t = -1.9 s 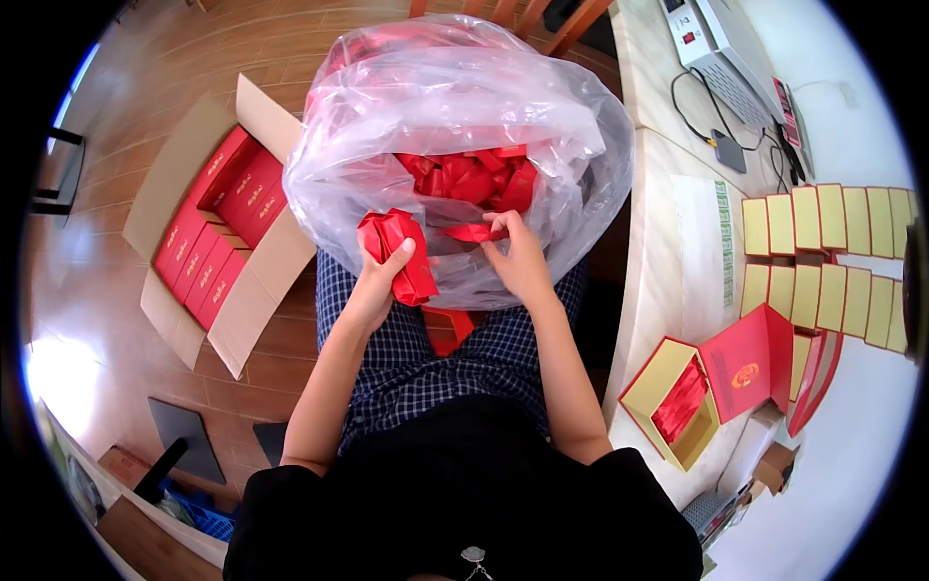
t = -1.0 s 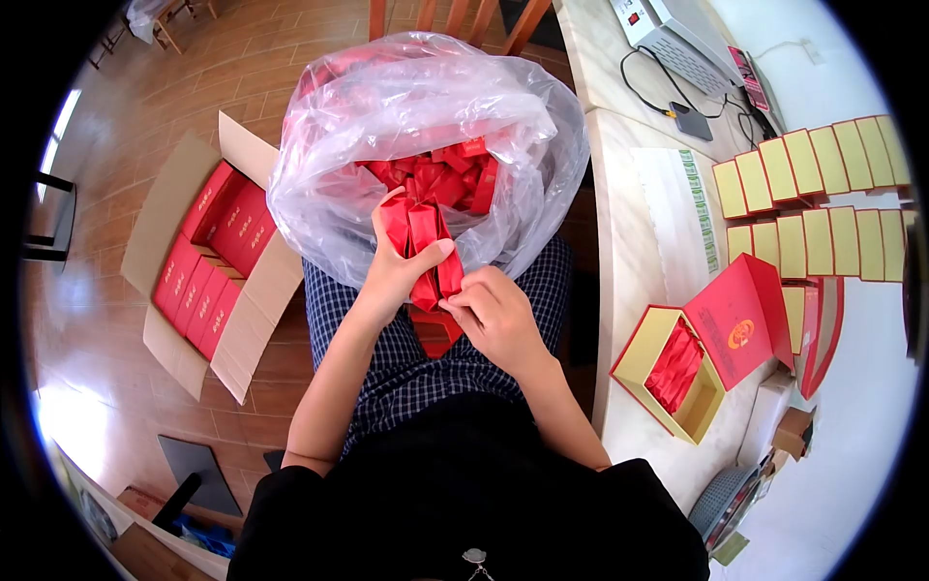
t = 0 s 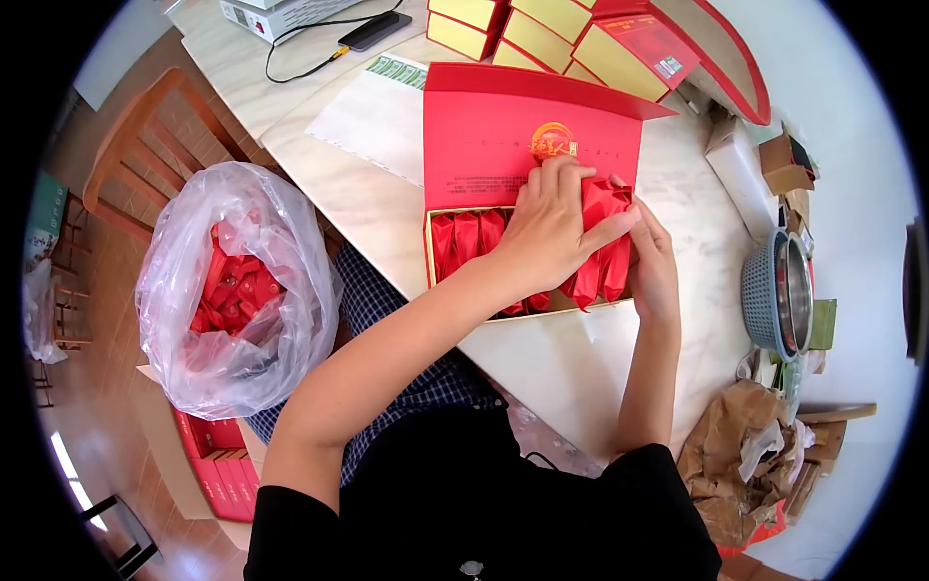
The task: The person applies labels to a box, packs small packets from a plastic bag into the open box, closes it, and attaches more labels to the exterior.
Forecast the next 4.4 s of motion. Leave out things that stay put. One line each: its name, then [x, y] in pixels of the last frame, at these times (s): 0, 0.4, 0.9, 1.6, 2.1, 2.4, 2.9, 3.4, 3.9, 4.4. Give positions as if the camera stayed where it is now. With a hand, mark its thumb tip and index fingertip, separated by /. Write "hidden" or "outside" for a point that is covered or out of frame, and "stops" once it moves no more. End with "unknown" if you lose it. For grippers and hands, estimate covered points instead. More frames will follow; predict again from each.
red gift box with hinged lid: [523, 218] [523, 218] [523, 218] [516, 222] [433, 250] stops
bunch of red packets: [598, 244] [582, 265] [567, 271] [543, 258] hidden hidden hidden hidden hidden hidden
bunch of red packets: hidden hidden hidden hidden hidden hidden [239, 350] [235, 389] [227, 383] [244, 380]
left hand: [626, 221]/[586, 163] [584, 226]/[555, 209] [568, 228]/[560, 199] [477, 340]/[416, 267] [305, 327]/[298, 299] [271, 370]/[267, 354] [244, 363]/[225, 355] [238, 382]/[223, 371] [225, 372]/[213, 365] [229, 364]/[236, 360]
right hand: [632, 205]/[612, 183] [604, 214]/[584, 205] [582, 228]/[582, 219] [554, 224]/[566, 209] [311, 227]/[317, 213] [228, 282]/[208, 270] [229, 350]/[227, 332] [280, 313]/[268, 303] [229, 320]/[225, 314] [227, 351]/[227, 345]

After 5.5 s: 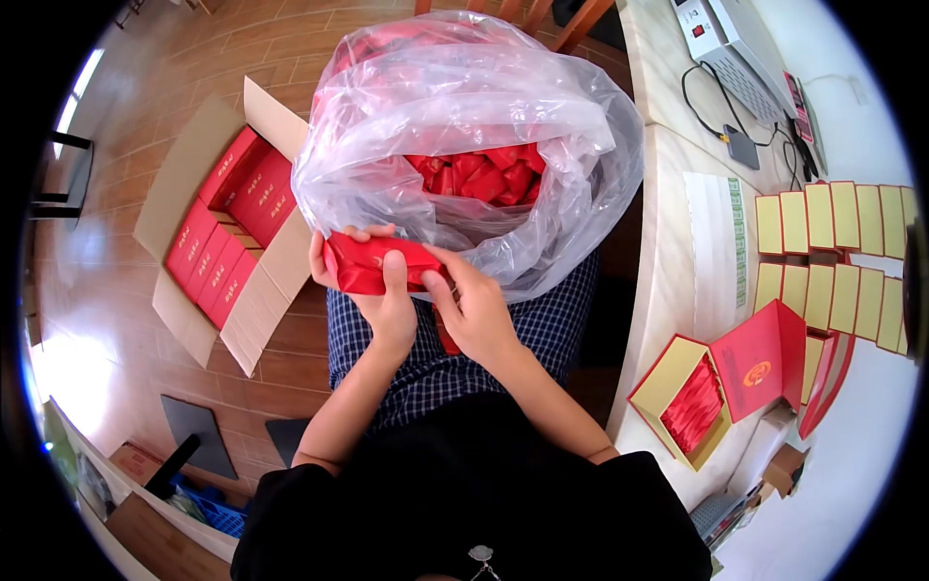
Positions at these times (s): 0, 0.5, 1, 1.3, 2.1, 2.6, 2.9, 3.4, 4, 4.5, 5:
bunch of red packets: [382, 266] [387, 276] [377, 250] [390, 258] [417, 310] [376, 256] [404, 249] [406, 268] [425, 289] [429, 281] [421, 295]
left hand: [393, 250]/[321, 229] [373, 278]/[331, 222] [329, 239]/[385, 237] [327, 250]/[374, 224] [432, 308]/[435, 255] [343, 216]/[343, 196] [379, 231]/[370, 209] [394, 243]/[390, 231] [432, 260]/[435, 238] [456, 286]/[405, 219] [442, 290]/[404, 240]
right hand: [429, 278]/[430, 253] [417, 286]/[419, 252] [399, 298]/[400, 263] [413, 291]/[421, 252] [443, 299]/[424, 277] [416, 308]/[431, 254] [431, 271]/[437, 230] [488, 151]/[501, 127] [474, 291]/[448, 264] [435, 266]/[436, 221] [466, 168]/[477, 138]

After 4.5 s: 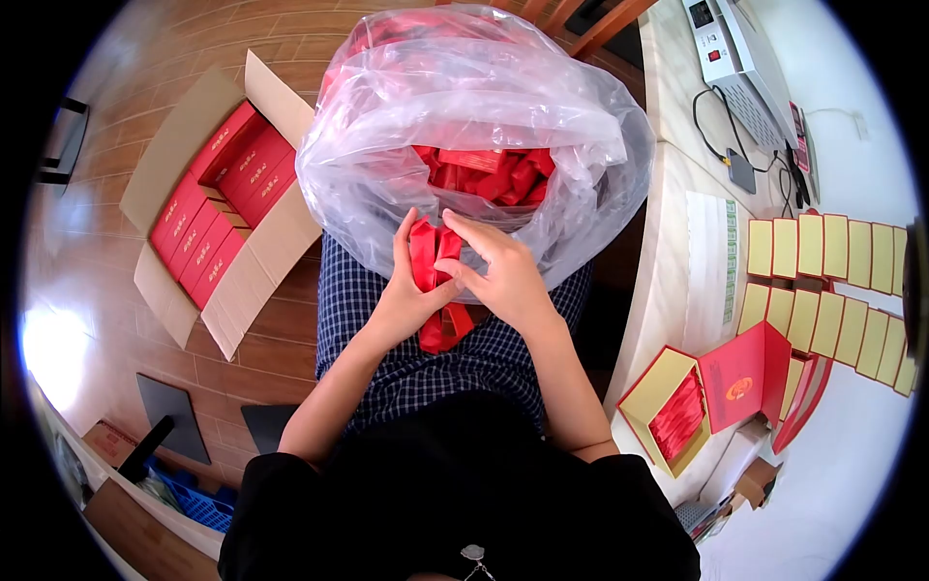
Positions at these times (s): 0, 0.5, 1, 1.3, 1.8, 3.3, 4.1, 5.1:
bunch of red packets: [433, 276] [420, 289] [414, 322] [503, 290] [690, 434] [663, 444] [681, 440] hidden
left hand: [462, 284]/[413, 211] [447, 287]/[408, 232] [428, 312]/[428, 292] [532, 297]/[503, 240] [703, 467]/[733, 395] [700, 432]/[715, 424] [673, 424]/[697, 371] [459, 272]/[471, 262]
right hand: [444, 263]/[449, 217] [475, 164]/[490, 136] [529, 227]/[500, 224] [555, 285]/[540, 266] [720, 452]/[739, 425] [700, 439]/[708, 438] [699, 427]/[701, 438] [482, 179]/[486, 171]

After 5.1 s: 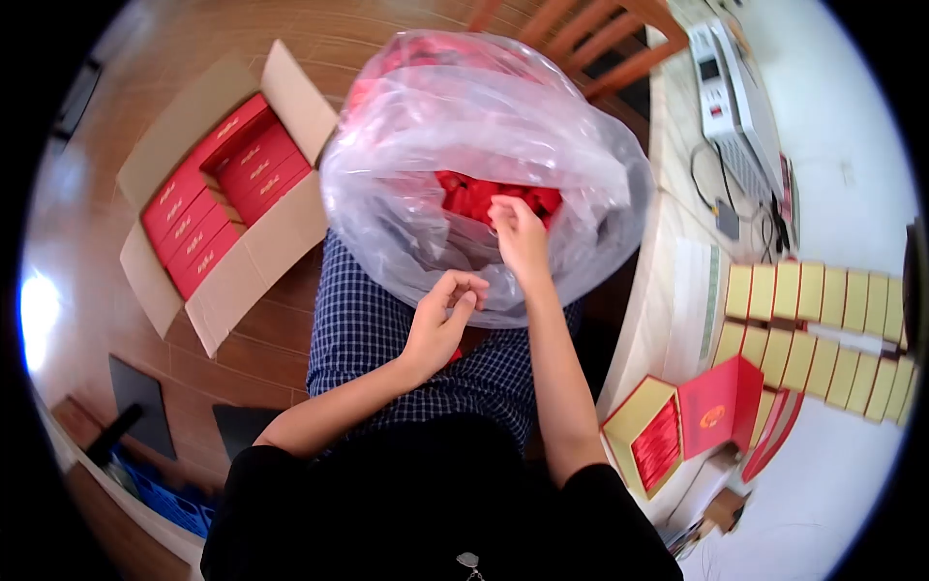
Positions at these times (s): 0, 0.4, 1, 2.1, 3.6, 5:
bunch of red packets: hidden hidden [497, 243] [482, 311] [486, 331] [435, 284]
left hand: [472, 295]/[483, 287] [413, 288]/[424, 281] [454, 277]/[436, 227] [476, 301]/[488, 277] [498, 350]/[491, 272] [445, 261]/[400, 245]
right hand: [498, 210]/[500, 202] [410, 140]/[429, 123] [490, 241]/[504, 230] [505, 281]/[485, 300] [498, 309]/[501, 298] [472, 328]/[480, 324]

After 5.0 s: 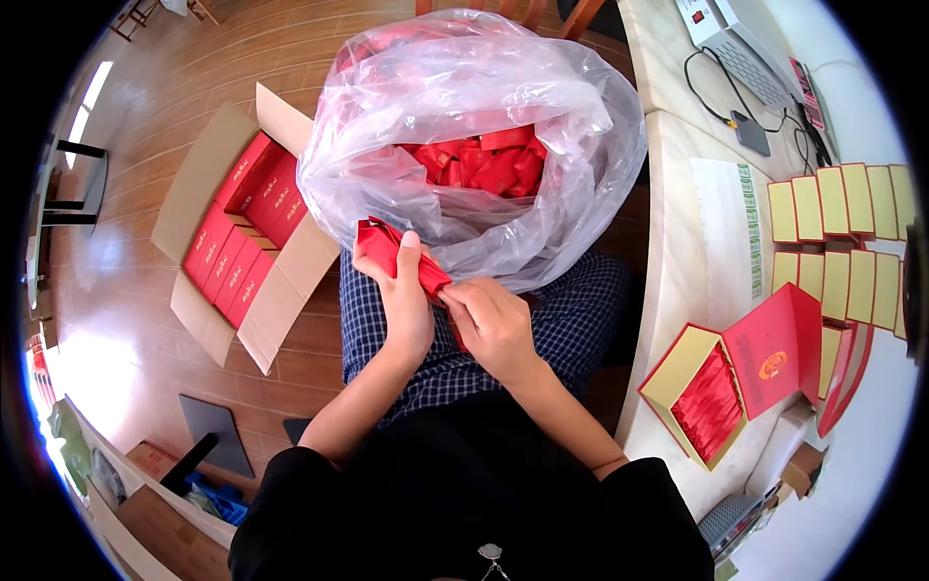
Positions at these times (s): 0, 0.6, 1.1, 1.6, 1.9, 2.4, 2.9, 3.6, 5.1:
bunch of red packets: [404, 259] [395, 245] [421, 241] [554, 271] [662, 375] [756, 462] [742, 448] [707, 444] hidden
translucent cover sheet with red logo: hidden hidden hidden [644, 511] [644, 511] [644, 511] [644, 511] [644, 511] [712, 414]
left hand: [408, 234]/[373, 230] [398, 218]/[375, 215] [425, 222]/[373, 194] [567, 305]/[561, 212] [635, 415]/[671, 320] [738, 443]/[750, 441] [730, 429]/[739, 424] [721, 443]/[747, 427] [724, 338]/[732, 313]
right hand: [448, 296]/[453, 290] [442, 302]/[431, 285] [466, 267]/[482, 289] [566, 293]/[606, 254] [643, 391]/[710, 365] [770, 457]/[790, 458] [748, 440]/[759, 438] [746, 411]/[766, 414] [674, 417]/[714, 397]

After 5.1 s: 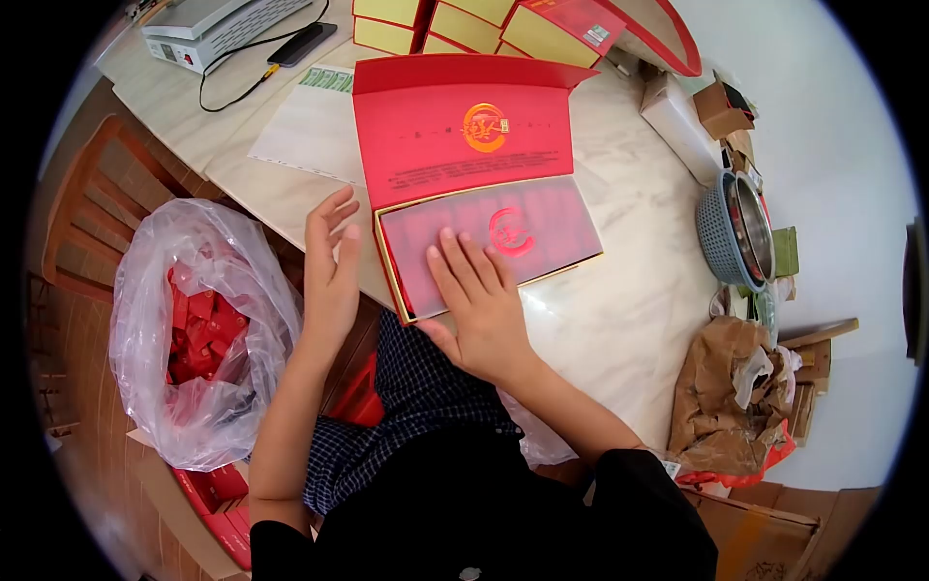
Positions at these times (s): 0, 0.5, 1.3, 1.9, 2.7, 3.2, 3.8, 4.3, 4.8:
red gift box with hinged lid: [479, 203] [479, 203] [498, 230] [472, 233] stops
sheet of QR code labels: hidden hidden [548, 151] [532, 124] [367, 248] [345, 365] [388, 345] [397, 374] [330, 128]
small QR code sticker: hidden hidden hidden hidden hidden hidden hidden [391, 319] [453, 207]
left hand: [353, 222]/[348, 191] [372, 216]/[356, 175] [482, 309]/[495, 244] [411, 207]/[428, 188] [297, 228]/[309, 203] [365, 315]/[362, 223] [360, 324]/[347, 279] [365, 314]/[355, 309] [266, 107]/[261, 105]
right hand: [426, 316]/[437, 249] [428, 309]/[449, 239] [651, 193]/[628, 182] [599, 185]/[586, 155] [456, 303]/[431, 288] [384, 346]/[352, 285] [395, 324]/[412, 320] [404, 320]/[396, 299] [478, 201]/[482, 196]

